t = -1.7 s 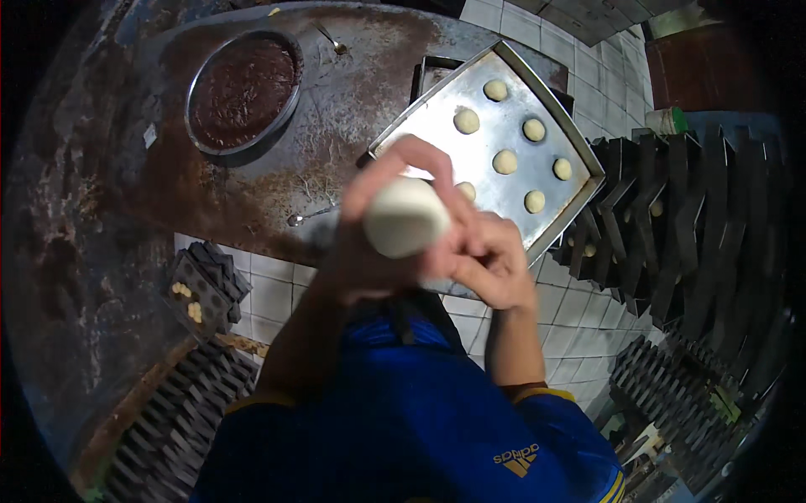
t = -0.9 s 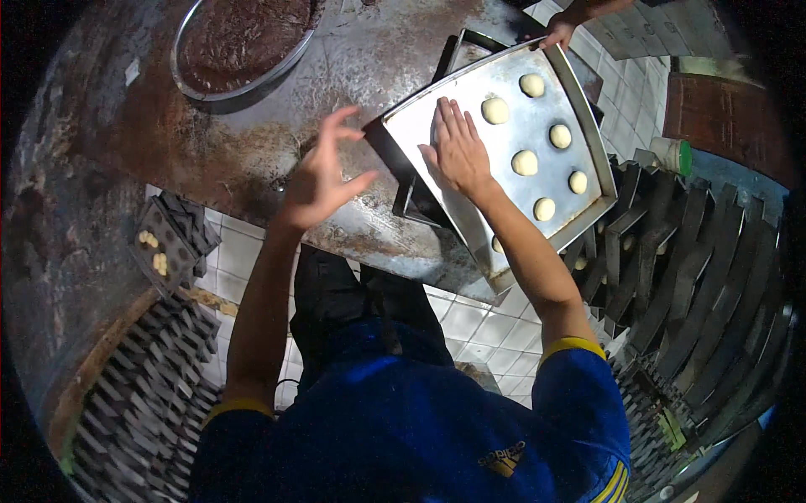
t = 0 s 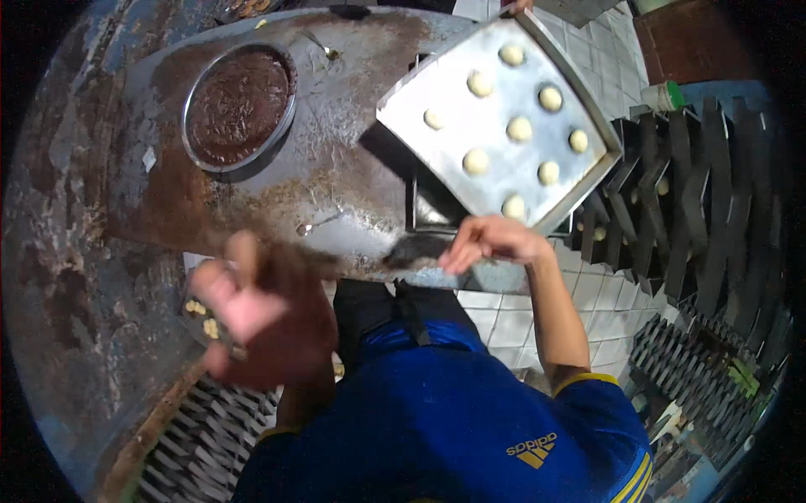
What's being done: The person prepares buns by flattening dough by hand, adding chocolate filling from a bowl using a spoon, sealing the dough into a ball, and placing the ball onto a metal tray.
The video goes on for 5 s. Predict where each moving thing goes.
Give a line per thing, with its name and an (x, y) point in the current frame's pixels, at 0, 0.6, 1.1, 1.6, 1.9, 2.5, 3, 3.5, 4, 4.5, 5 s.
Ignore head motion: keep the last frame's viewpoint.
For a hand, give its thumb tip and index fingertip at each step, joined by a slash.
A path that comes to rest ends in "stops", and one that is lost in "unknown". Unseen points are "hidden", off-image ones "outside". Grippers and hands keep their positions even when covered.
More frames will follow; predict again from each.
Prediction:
metal spoon: (321, 223) (321, 223) (321, 223) (321, 223) (321, 223) (321, 223) (315, 215) (248, 140) (248, 150) (206, 192) hidden
pale dough ball: hidden (470, 150) (398, 149) (266, 161) (225, 174) (230, 200) (185, 213) (189, 204) (190, 205) (190, 199) (231, 209)
left hand: (225, 351)/(223, 289) outside (255, 198)/(290, 157) (225, 144)/(273, 164) (196, 150)/(228, 147) (238, 207)/(231, 185) (196, 210)/(190, 198) (198, 204)/(195, 192) (202, 206)/(194, 194) (203, 198)/(198, 187) (241, 222)/(245, 203)
right hand: (486, 221)/(460, 247) (473, 166)/(476, 145) (470, 176)/(475, 173) (266, 177)/(278, 172) (217, 127)/(224, 143) (334, 210)/(339, 202) (333, 222)/(333, 213) (259, 138)/(254, 133) (249, 147)/(249, 149) (224, 201)/(204, 190) (229, 239)/(226, 190)

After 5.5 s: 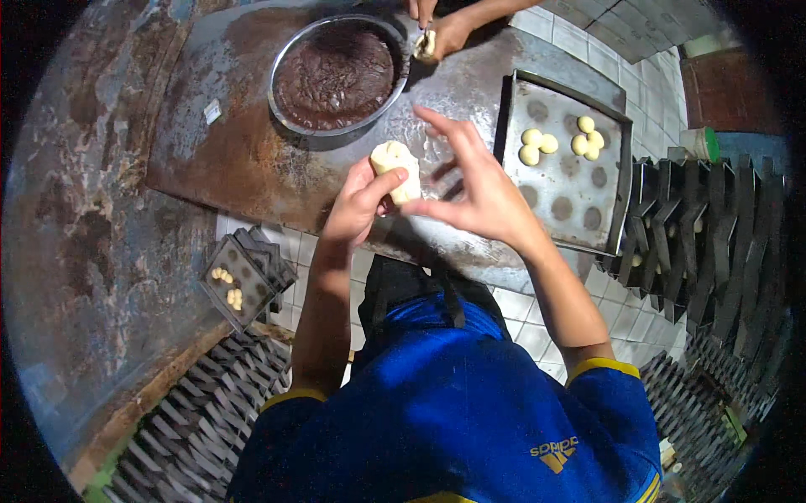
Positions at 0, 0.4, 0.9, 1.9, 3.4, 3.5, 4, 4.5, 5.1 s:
pale dough ball: (395, 171) (456, 182) (480, 205) (528, 188) hidden hidden (525, 197) stops
pale dough ball: (548, 143) (548, 143) (548, 143) (548, 143) (548, 143) (548, 143) (546, 146) (513, 165) (374, 133)
left hand: (404, 168)/(414, 159) (462, 189)/(463, 171) (493, 204)/(501, 182) (591, 209)/(587, 175) (452, 236)/(437, 189) (444, 243)/(428, 199) (469, 229)/(456, 190) (499, 139)/(507, 159) (352, 103)/(371, 110)
right hand: (416, 195)/(419, 123) (481, 201)/(478, 176) (505, 237)/(505, 191) (549, 207)/(549, 164) (508, 214)/(510, 182) (514, 202)/(511, 182) (550, 154)/(550, 145) (513, 178)/(514, 168) (373, 90)/(369, 114)

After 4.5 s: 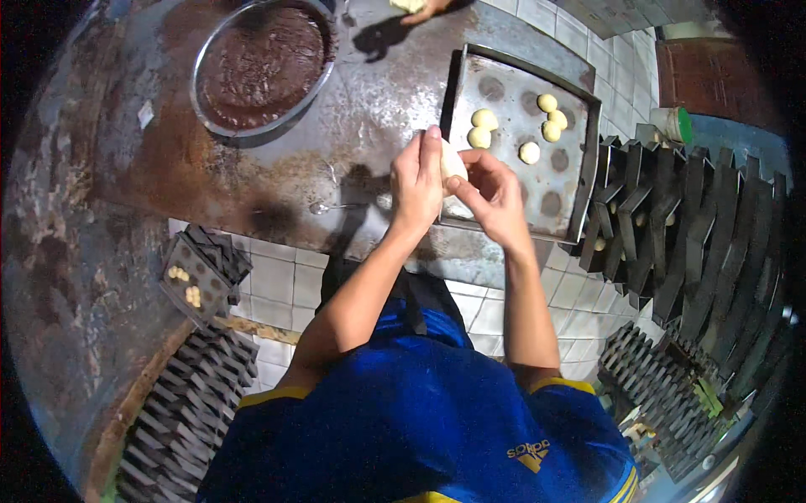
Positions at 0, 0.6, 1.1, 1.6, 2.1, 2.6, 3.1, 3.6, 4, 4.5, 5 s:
metal spoon: (335, 206) (341, 209) (346, 210) (278, 131) (271, 119) (268, 116) (219, 148) (315, 180) hidden hidden hidden
pale dough ball: (451, 163) (245, 157) (223, 194) (192, 188) (187, 188) (197, 184) (195, 180) (230, 190) (315, 235) (381, 247) (400, 253)
left hand: (434, 133)/(445, 154) (244, 116)/(270, 119) (248, 197)/(242, 181) (213, 192)/(203, 178) (206, 193)/(200, 181) (214, 194)/(210, 181) (220, 175)/(214, 173) (255, 188)/(254, 177) (334, 236)/(332, 202) (394, 264)/(390, 204) (401, 241)/(409, 212)
right hand: (450, 180)/(452, 167) (254, 106)/(258, 132) (349, 213)/(359, 203) (281, 143)/(280, 129) (282, 119)/(274, 111) (277, 121)/(280, 116) (230, 150)/(219, 147) (339, 203)/(321, 183) (321, 276)/(294, 199) (394, 246)/(388, 220) (415, 291)/(425, 206)

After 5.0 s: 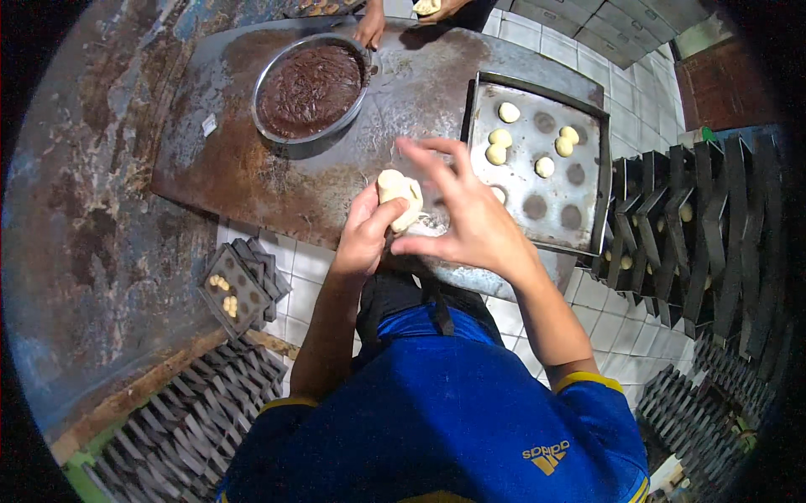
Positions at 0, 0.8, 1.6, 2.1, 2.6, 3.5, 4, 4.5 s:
pale dough ball: (399, 199) (409, 189) (475, 165) (503, 185) (540, 209) (535, 207) stops
pale dough ball: (496, 155) (496, 155) (496, 155) (496, 155) (496, 155) (496, 154) (453, 180) (342, 141)
left hand: (404, 198)/(413, 179) (402, 182)/(411, 168) (537, 191)/(513, 124) (525, 195)/(521, 157) (507, 211)/(512, 165) (370, 246)/(357, 218) (403, 192)/(404, 177) (317, 110)/(347, 121)
right hand: (406, 222)/(409, 145) (414, 211)/(411, 168) (494, 193)/(482, 159) (539, 220)/(540, 188) (537, 214)/(544, 199) (506, 176)/(499, 159) (460, 179)/(458, 175) (342, 111)/(346, 120)

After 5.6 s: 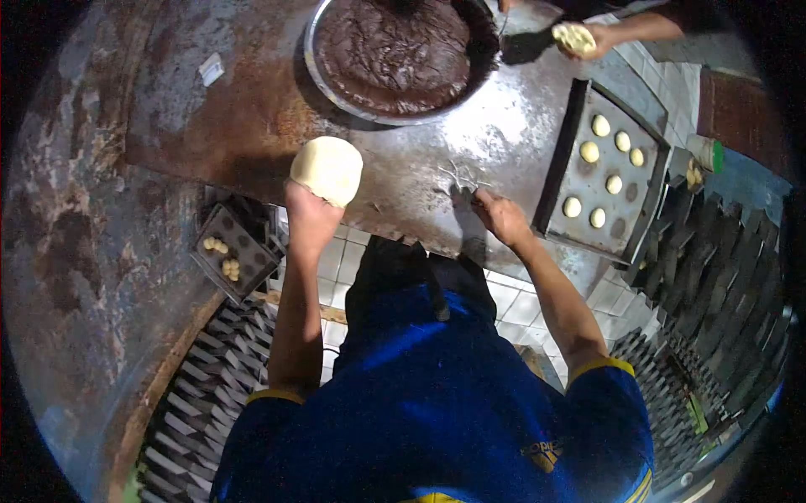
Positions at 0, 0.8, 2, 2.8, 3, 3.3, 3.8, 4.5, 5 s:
metal spoon: (471, 191) (395, 91) (471, 197) hidden hidden hidden hidden hidden hidden
pale dough ball: (327, 171) (282, 156) (447, 212) (595, 314) (606, 356) (546, 392) (517, 407) (660, 420) (661, 277)
left hand: (352, 183)/(342, 161) (319, 160)/(303, 149) (460, 214)/(443, 193) (593, 298)/(595, 280) (591, 320)/(601, 301) (544, 363)/(548, 337) (513, 400)/(518, 356) (656, 418)/(689, 399) (652, 281)/(662, 259)
right hand: (480, 206)/(477, 196) (400, 109)/(400, 105) (480, 221)/(486, 190) (590, 347)/(641, 309) (590, 362)/(616, 337) (562, 376)/(571, 367) (524, 384)/(525, 354) (649, 406)/(668, 356) (654, 285)/(664, 269)

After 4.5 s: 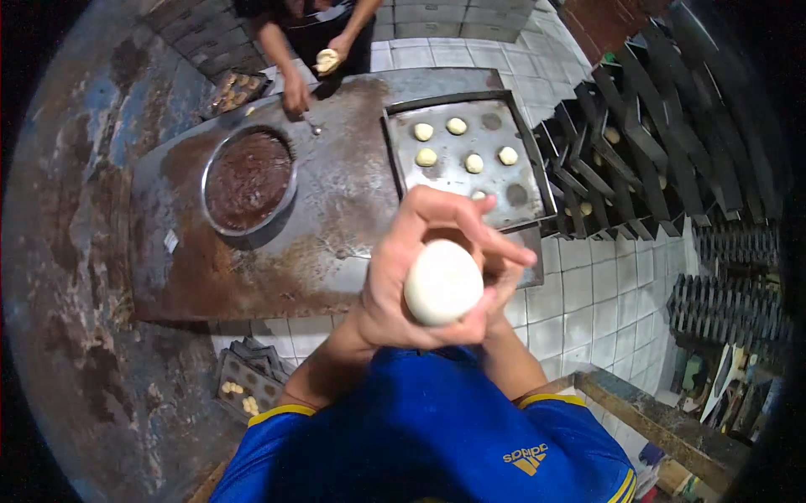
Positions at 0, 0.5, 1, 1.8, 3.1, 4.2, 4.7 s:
metal spoon: hidden hidden hidden hidden hidden (267, 213) (233, 246)
pale dough ball: (442, 282) (526, 187) (512, 198) stops
pale dough ball: (426, 157) (426, 157) (426, 157) hidden (285, 274) (227, 273) (244, 255)
left hand: (478, 292)/(453, 214) (537, 199)/(527, 171) (475, 222)/(465, 179) (426, 240)/(405, 212) (271, 245)/(281, 238) (233, 265)/(227, 265) (239, 257)/(232, 252)
right hand: (448, 287)/(431, 217) (524, 198)/(527, 176) (508, 205)/(516, 185) (425, 164)/(424, 162) (229, 252)/(239, 259) (278, 217)/(277, 216) (265, 251)/(240, 243)

